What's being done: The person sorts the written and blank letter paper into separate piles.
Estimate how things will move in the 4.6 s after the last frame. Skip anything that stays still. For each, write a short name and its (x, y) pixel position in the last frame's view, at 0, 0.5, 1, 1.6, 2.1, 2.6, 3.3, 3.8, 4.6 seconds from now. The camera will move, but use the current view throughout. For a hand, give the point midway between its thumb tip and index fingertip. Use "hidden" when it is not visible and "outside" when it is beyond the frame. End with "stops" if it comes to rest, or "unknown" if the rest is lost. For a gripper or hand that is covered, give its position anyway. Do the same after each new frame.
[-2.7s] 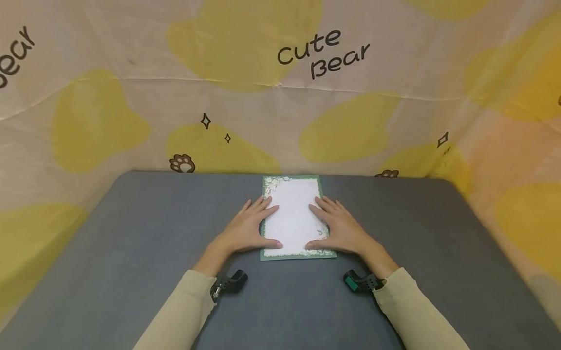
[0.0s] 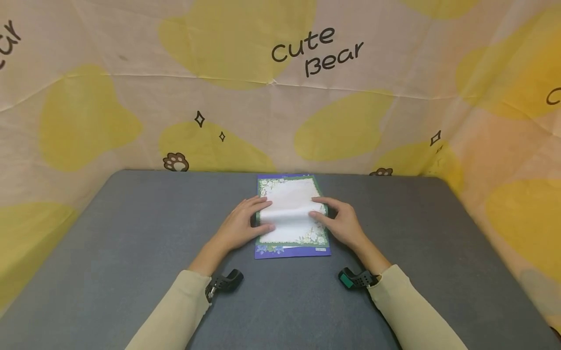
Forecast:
green-bordered letter paper: (290, 209) (295, 209) (293, 208) (296, 206) (301, 199) (318, 199) (344, 200) (353, 205) (355, 209)
left hand: (269, 215) (263, 204) (259, 202) (264, 204) (268, 202) (288, 200) (314, 200) (323, 202) (329, 207)
right hand: (308, 207) (310, 208) (309, 207) (317, 200) (323, 198) (341, 195) (366, 195) (377, 196) (376, 202)

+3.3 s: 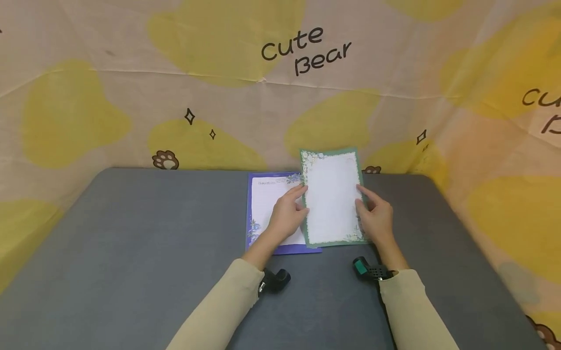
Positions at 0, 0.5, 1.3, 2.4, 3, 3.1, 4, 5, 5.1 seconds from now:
green-bordered letter paper: (333, 197) (342, 202) (344, 206) stops
blue floral letter paper: (271, 208) (271, 208) (271, 208) (271, 208) (271, 208) (271, 208) (271, 208) (281, 214) (283, 215)
left hand: (304, 197) (313, 199) (319, 204) (328, 206) (315, 209) (308, 208) (255, 200) (257, 207) (257, 208)
right hand: (354, 192) (366, 194) (365, 199) (361, 202) (358, 203) (358, 203) (358, 203) (302, 209) (295, 211)

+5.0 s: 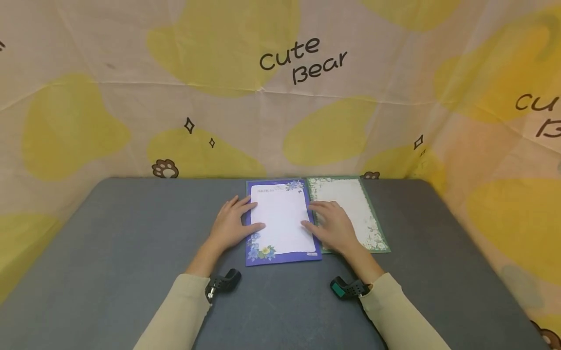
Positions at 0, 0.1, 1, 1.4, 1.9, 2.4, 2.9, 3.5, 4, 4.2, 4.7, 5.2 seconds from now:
blue floral letter paper: (280, 220) (281, 220) (282, 221) (282, 220) (282, 220) (280, 217) (282, 216) (284, 213) (283, 209) stops
right hand: (302, 215) (294, 217) (286, 222) (285, 222) (286, 220) (304, 199) (304, 197) stops

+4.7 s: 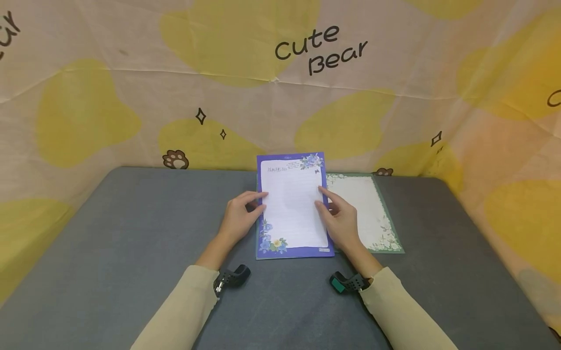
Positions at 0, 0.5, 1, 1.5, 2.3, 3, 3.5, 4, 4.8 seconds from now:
blue floral letter paper: (294, 205) (292, 204) (272, 197) (245, 191) (227, 203) (222, 210) (221, 214) stops
left hand: (263, 200) (259, 195) (240, 185) (213, 180) (197, 193) (194, 201) (195, 205) (195, 205) (226, 199)
right hand: (314, 195) (314, 190) (297, 185) (271, 181) (251, 191) (245, 203) (245, 207) (246, 207) (272, 211)

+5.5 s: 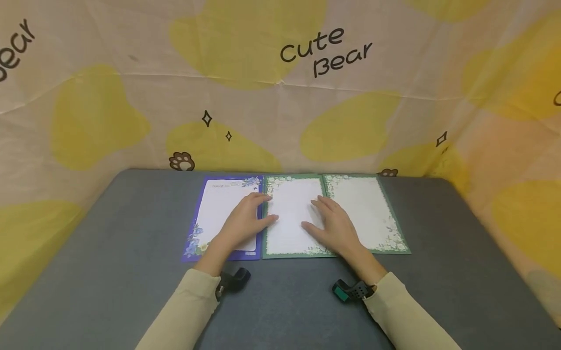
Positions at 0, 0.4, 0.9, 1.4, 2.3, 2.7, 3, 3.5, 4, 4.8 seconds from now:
left hand: (271, 208) (278, 217) stops
right hand: (304, 213) (302, 215) (301, 216) (301, 217) (313, 205) (316, 204) (317, 203) (320, 202) (324, 200) (326, 198)

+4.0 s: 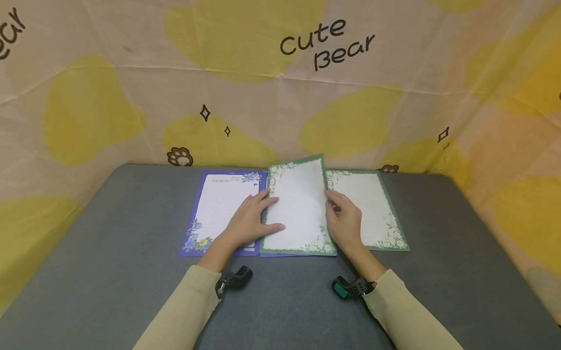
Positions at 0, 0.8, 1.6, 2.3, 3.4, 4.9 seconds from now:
green-bordered letter paper: (298, 206) (298, 205) (301, 203) (323, 192) (371, 189) (363, 207)
left hand: (277, 211) (270, 200) (271, 199) (294, 187) (338, 184) (335, 202)
right hand: (323, 197) (325, 194) (328, 192) (352, 179) (403, 175) (388, 196)

